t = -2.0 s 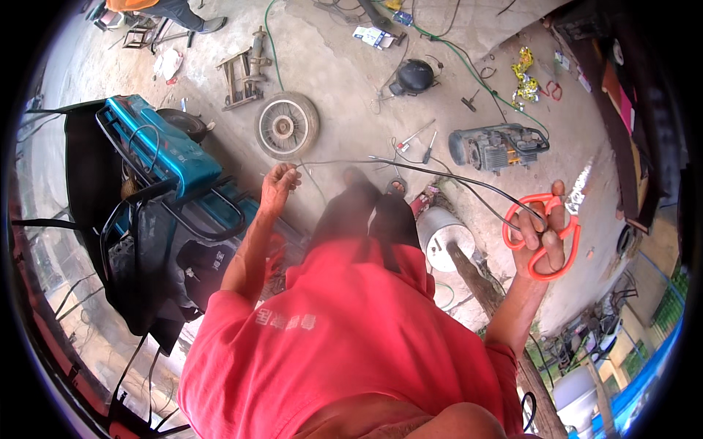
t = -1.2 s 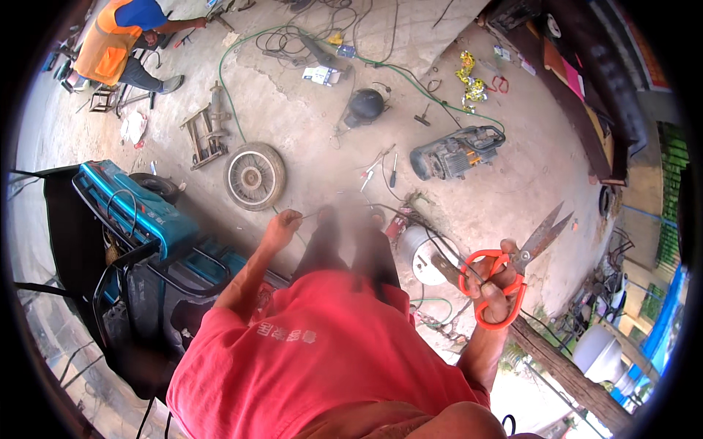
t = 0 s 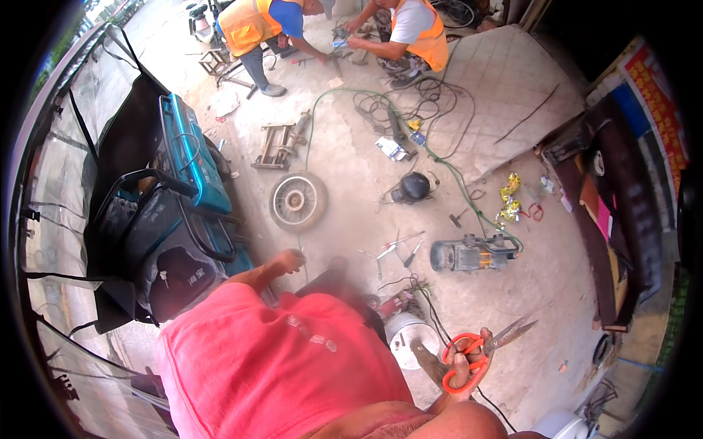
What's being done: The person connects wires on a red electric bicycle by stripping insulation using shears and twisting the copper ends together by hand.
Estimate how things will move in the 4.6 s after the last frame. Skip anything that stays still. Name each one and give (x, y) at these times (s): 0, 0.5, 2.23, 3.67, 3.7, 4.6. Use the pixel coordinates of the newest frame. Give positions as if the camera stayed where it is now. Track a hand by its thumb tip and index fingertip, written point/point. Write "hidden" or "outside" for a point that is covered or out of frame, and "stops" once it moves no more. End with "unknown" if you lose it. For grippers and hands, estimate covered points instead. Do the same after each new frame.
orange-handled shears: (483, 350) (479, 371) (413, 391) outside outside outside
long black wire: (431, 309) (431, 329) (391, 334) outside outside outside
left hand: (304, 261)/(304, 260) (306, 268)/(306, 267) (310, 219)/(308, 221) (341, 223)/(340, 223) (342, 223)/(340, 222) (369, 251)/(369, 249)
right hand: (459, 357)/(483, 331) (456, 377)/(481, 352) (390, 382)/(426, 375) outside outside outside

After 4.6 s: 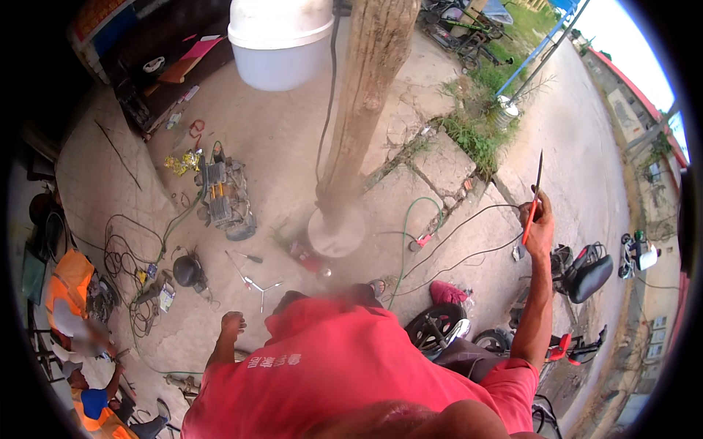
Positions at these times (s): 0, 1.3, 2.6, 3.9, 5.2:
orange-handled shears: (535, 203) (526, 204) (541, 268) (537, 247) (547, 209)
long black wire: (475, 215) hidden (536, 230) (561, 224) (570, 215)
left hand: (240, 314)/(241, 314) (425, 115)/(423, 116) (524, 166)/(520, 165) (582, 219)/(580, 219) (592, 226)/(590, 228)
right hand: (523, 210)/(532, 190) (524, 199)/(531, 204) (541, 261)/(541, 269) (539, 239)/(535, 251) (549, 204)/(545, 215)

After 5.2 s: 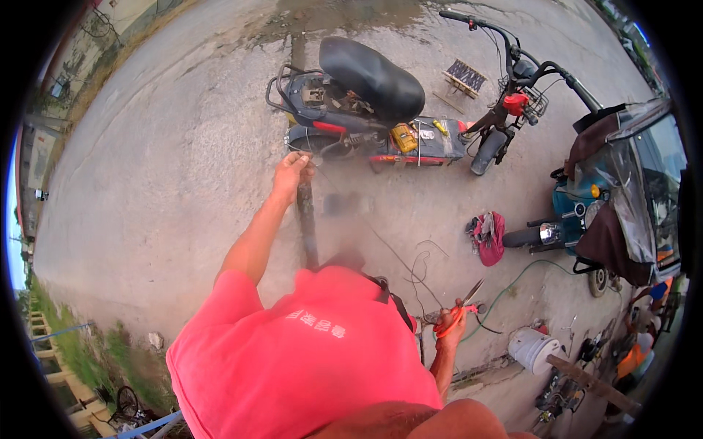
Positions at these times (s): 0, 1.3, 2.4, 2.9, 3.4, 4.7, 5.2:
orange-handled shears: (459, 311) (418, 250) (391, 241) (342, 233) (253, 173) (241, 13) (318, 4)
long black wire: (393, 252) (368, 188) (355, 217) (296, 226) (193, 178) (234, 44) (298, 30)
left hand: (305, 157)/(310, 157) (308, 108)/(312, 111) (251, 166)/(254, 167) (211, 195)/(214, 197) (177, 177)/(180, 178) (223, 63)/(225, 65) (289, 22)/(291, 25)
right hand: (444, 312)/(458, 300) (402, 248)/(420, 242) (374, 243)/(390, 232) (329, 243)/(340, 226) (246, 181)/(255, 164) (238, 14)/(250, 7) (313, 5)/(329, 1)

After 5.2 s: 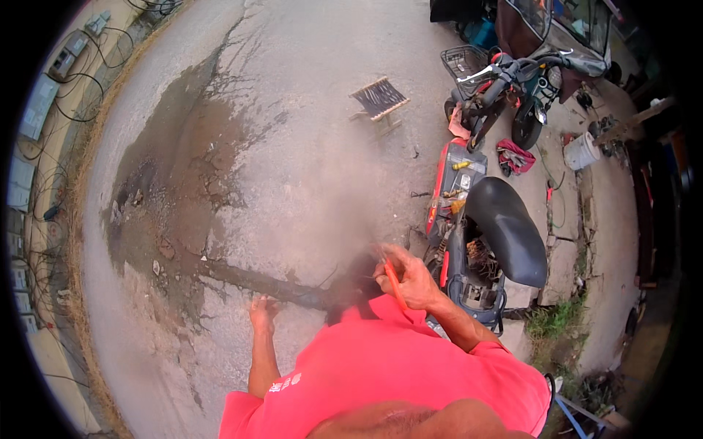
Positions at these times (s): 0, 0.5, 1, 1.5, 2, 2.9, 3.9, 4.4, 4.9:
orange-handled shears: (389, 270) (407, 164) (423, 155) (441, 151) (420, 141) (420, 171) (401, 144) (414, 149) (434, 144)
long black wire: (348, 302) (361, 197) (335, 111) (421, 139) (432, 118) (395, 187) (424, 137) (428, 132) (437, 133)
left hand: (263, 298)/(266, 295) (256, 232)/(260, 234) (302, 94)/(301, 100) (350, 89)/(345, 94) (427, 86)/(424, 88) (422, 164)/(423, 170) (452, 135)/(454, 139) (447, 123)/(455, 133) (447, 133)/(450, 139)
right hand: (383, 279)/(378, 246) (402, 171)/(409, 153) (411, 156)/(427, 147) (431, 145)/(446, 148) (425, 137)/(429, 144) (422, 169)/(425, 176) (406, 142)/(408, 150) (414, 146)/(420, 153) (432, 137)/(438, 145)

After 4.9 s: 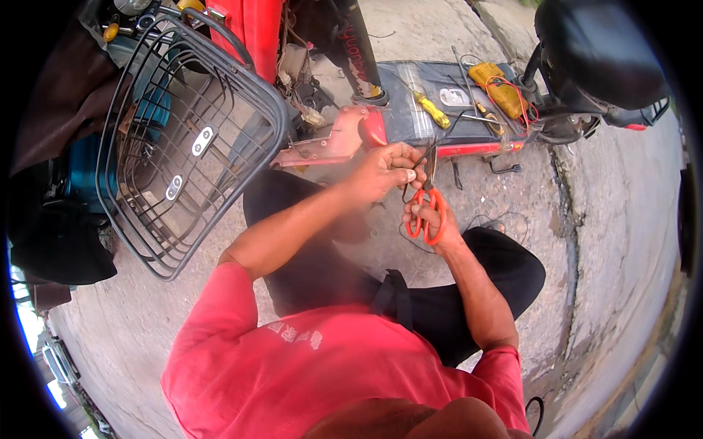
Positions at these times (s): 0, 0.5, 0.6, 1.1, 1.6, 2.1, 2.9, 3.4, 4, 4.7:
orange-handled shears: (427, 195) (426, 196) (418, 205) (426, 226) (441, 237) (441, 244) (443, 201) (460, 190) (466, 215) (450, 215)
long black wire: (404, 198) (399, 224) (398, 220) (407, 197) (416, 196) (413, 203) (414, 198) (415, 215) (416, 233) (404, 236)
left hand: (413, 174)/(420, 162) (409, 189)/(414, 182) (409, 187)/(415, 178) (411, 174)/(415, 164) (416, 171)/(423, 160) (416, 161)/(424, 154) (433, 186)/(439, 177) (319, 316)/(336, 288) outside unknown
right hand: (416, 207)/(414, 185) (421, 200)/(416, 204) (412, 206)/(415, 203) (419, 229)/(429, 212) (433, 237)/(433, 230) (432, 241)/(430, 237) (420, 197)/(424, 178) (436, 199)/(446, 173) (444, 219)/(453, 192) (431, 220)/(429, 211)

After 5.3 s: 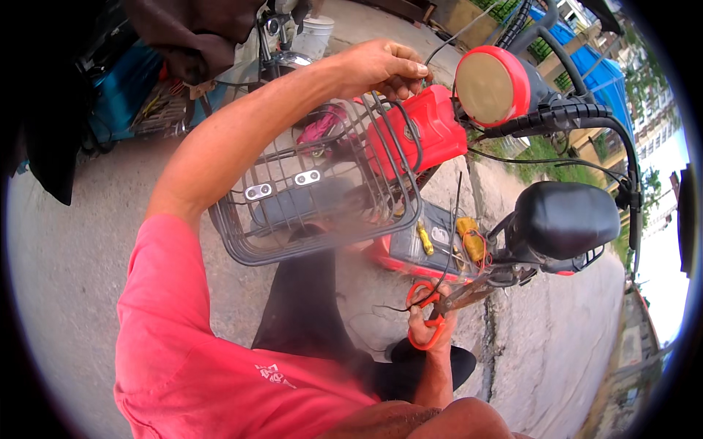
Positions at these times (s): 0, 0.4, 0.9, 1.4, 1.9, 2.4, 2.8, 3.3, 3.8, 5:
orange-handled shears: (442, 306) (449, 265) (439, 213) (429, 199) (443, 245) (391, 266) (383, 263) (376, 259) (373, 257) (387, 221)
long black wire: (437, 285) (439, 239) (428, 198) (413, 243) (418, 225) (397, 232) (394, 229) (387, 225) (386, 221) (369, 193)
short black bicycle lead wire: (442, 46) (447, 50) (456, 50) (464, 72) hidden hidden hidden hidden (431, 27) (444, 26)
left hand: (428, 69)/(428, 80) (430, 77)/(429, 86) (441, 79)/(442, 87) (455, 84)/(457, 92) (440, 52)/(438, 59) (429, 45)/(430, 50) (410, 37)/(423, 45) (413, 40)/(424, 50) (406, 36)/(417, 45) (406, 32)/(415, 41)
right hand: (414, 308)/(431, 284) (420, 269)/(436, 237) (424, 223)/(434, 184) (427, 216)/(424, 177) (414, 247)/(432, 222) (375, 272)/(391, 252) (363, 272)/(379, 248) (357, 267)/(370, 244) (355, 268)/(366, 244) (376, 224)/(378, 212)

